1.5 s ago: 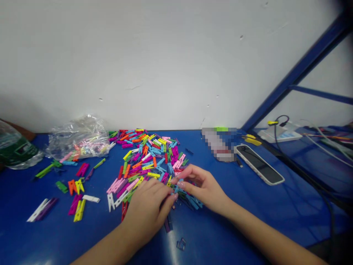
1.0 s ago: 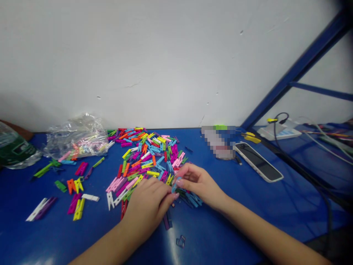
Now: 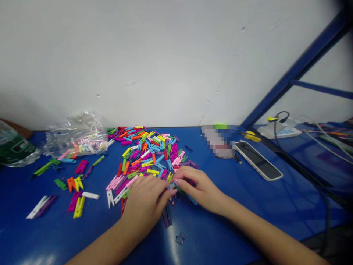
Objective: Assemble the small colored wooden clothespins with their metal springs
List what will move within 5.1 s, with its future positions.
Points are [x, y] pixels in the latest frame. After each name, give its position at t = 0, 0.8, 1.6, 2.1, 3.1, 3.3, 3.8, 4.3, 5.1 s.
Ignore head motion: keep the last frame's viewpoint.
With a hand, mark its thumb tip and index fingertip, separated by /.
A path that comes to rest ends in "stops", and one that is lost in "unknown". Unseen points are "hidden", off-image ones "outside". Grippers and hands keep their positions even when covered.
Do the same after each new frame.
left hand: [172, 191]/[168, 194] [168, 189]/[169, 181] [167, 190]/[169, 180] [168, 191]/[168, 180] [170, 192]/[162, 172] [171, 192]/[162, 173] [173, 193]/[161, 172] [175, 195]/[160, 174] [175, 195]/[161, 177]
right hand: [176, 182]/[173, 185] [175, 192]/[172, 190] [174, 193]/[172, 189] [174, 194]/[170, 189] [176, 191]/[173, 190] [176, 191]/[172, 191] [178, 193]/[175, 194] [179, 192]/[180, 201] [176, 188]/[179, 200]

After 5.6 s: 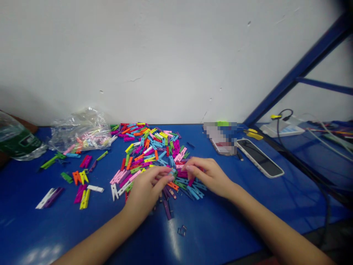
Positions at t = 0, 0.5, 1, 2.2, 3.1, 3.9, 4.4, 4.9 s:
light blue clothespin half: [173, 173] [156, 159] [148, 153] [154, 157] [154, 159] [161, 166] stops
light blue clothespin half: hidden [144, 215] [144, 215] [187, 143] [185, 148] [180, 156] stops
left hand: [172, 178]/[173, 173] [157, 156]/[156, 157] [149, 150]/[149, 153] [155, 154]/[155, 155] [157, 156]/[155, 156] [163, 169]/[159, 166] stops
right hand: [185, 170]/[185, 178] [183, 182]/[183, 180] [155, 219]/[156, 214] [189, 147]/[187, 147] [186, 148]/[184, 152] [181, 162]/[174, 152] [183, 153]/[180, 151] [180, 161]/[177, 155]

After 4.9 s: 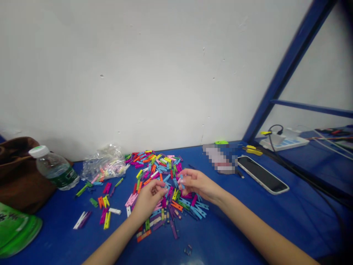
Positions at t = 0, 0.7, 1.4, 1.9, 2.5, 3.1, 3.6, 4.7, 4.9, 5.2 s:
light blue clothespin half: [167, 187] [168, 188] [172, 195] [172, 196] [172, 196] [172, 196] [173, 197] [168, 193] stops
light blue clothespin half: [180, 180] [180, 185] [175, 187] [175, 189] [175, 190] [175, 191] [176, 191] [172, 190] stops
left hand: [168, 190]/[166, 188] [168, 191]/[167, 189] [173, 200]/[170, 187] [174, 201]/[167, 187] [174, 199]/[163, 184] [175, 200]/[161, 185] [174, 199]/[161, 188] [172, 196]/[165, 186] [171, 196]/[166, 186] [170, 197]/[165, 187]
right hand: [181, 182]/[179, 178] [179, 188]/[179, 183] [173, 190]/[178, 189] [174, 191]/[178, 191] [175, 193]/[176, 193] [174, 194]/[175, 193] [173, 193]/[176, 193] [172, 191]/[174, 189] [171, 194]/[173, 192] [174, 193]/[174, 190]

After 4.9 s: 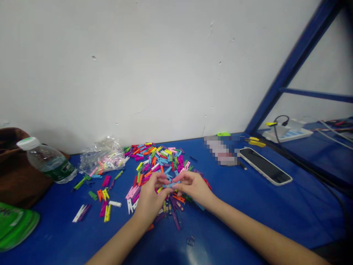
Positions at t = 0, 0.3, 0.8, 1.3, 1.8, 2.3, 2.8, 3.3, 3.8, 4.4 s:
light blue clothespin half: [168, 186] [168, 187] [169, 189] [168, 181] [170, 193] [170, 197] stops
light blue clothespin half: [173, 184] [172, 185] [174, 188] [172, 185] [172, 197] stops
left hand: [172, 188]/[166, 178] [171, 189]/[166, 180] [171, 192]/[164, 184] [166, 176]/[168, 183] [171, 182]/[171, 195] [170, 185]/[168, 198] [169, 185]/[166, 199] [168, 184]/[167, 197] stops
right hand: [172, 186]/[174, 184] [176, 185]/[175, 182] [177, 190]/[178, 189] [176, 188]/[181, 191] [173, 209]/[179, 203] [168, 212]/[176, 219] [169, 206]/[174, 221] [169, 202]/[179, 220] [171, 203]/[174, 216] [172, 200]/[173, 216]

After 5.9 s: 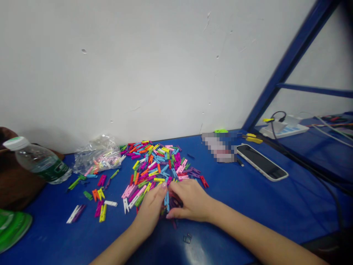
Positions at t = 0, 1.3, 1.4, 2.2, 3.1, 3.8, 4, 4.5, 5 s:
light blue clothespin half: [166, 200] [173, 212] [173, 212] [174, 216] [175, 194] [177, 198] [178, 199] [177, 199] [176, 202]
light blue clothespin half: [168, 202] [174, 211] [174, 212] [176, 216] [178, 193] [179, 195] [179, 196] stops
left hand: [167, 185]/[170, 199] [179, 197]/[172, 214] [179, 197]/[171, 214] [181, 202]/[173, 217] [173, 189]/[171, 207] [178, 196]/[172, 212] [178, 197]/[173, 213] [177, 196]/[171, 212] [176, 198]/[165, 211]
right hand: [164, 218]/[171, 200] [169, 225]/[180, 202] [169, 225]/[180, 203] [172, 223]/[182, 206] [171, 200]/[185, 191] [172, 207]/[182, 194] [173, 209]/[182, 195] [172, 205]/[182, 196] [175, 189]/[184, 199]

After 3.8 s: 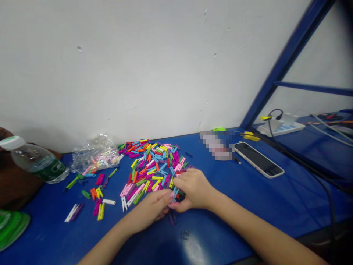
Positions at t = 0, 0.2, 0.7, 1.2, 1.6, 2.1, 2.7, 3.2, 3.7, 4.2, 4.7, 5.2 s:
light blue clothespin half: [174, 196] [175, 197] [175, 196] [174, 199] [174, 190] [169, 187] [169, 186] [169, 188] [165, 189] stops
light blue clothespin half: [176, 193] [177, 194] [177, 194] [176, 196] [172, 173] [171, 182] [171, 183] [170, 187] [166, 188] stops
left hand: [175, 194]/[170, 209] [176, 195]/[171, 210] [175, 194]/[168, 209] [173, 196]/[162, 209] [172, 190]/[166, 207] [168, 187]/[165, 206] [168, 186]/[165, 201] [170, 189]/[172, 196] [167, 190]/[167, 195] [167, 191]/[167, 196] [170, 190]/[167, 195] [171, 191]/[166, 197]
right hand: [170, 204]/[180, 192] [170, 206]/[180, 193] [170, 203]/[180, 194] [172, 187]/[182, 196] [172, 179]/[184, 189] [173, 180]/[179, 189] [173, 180]/[176, 189] [170, 187]/[176, 191] stops

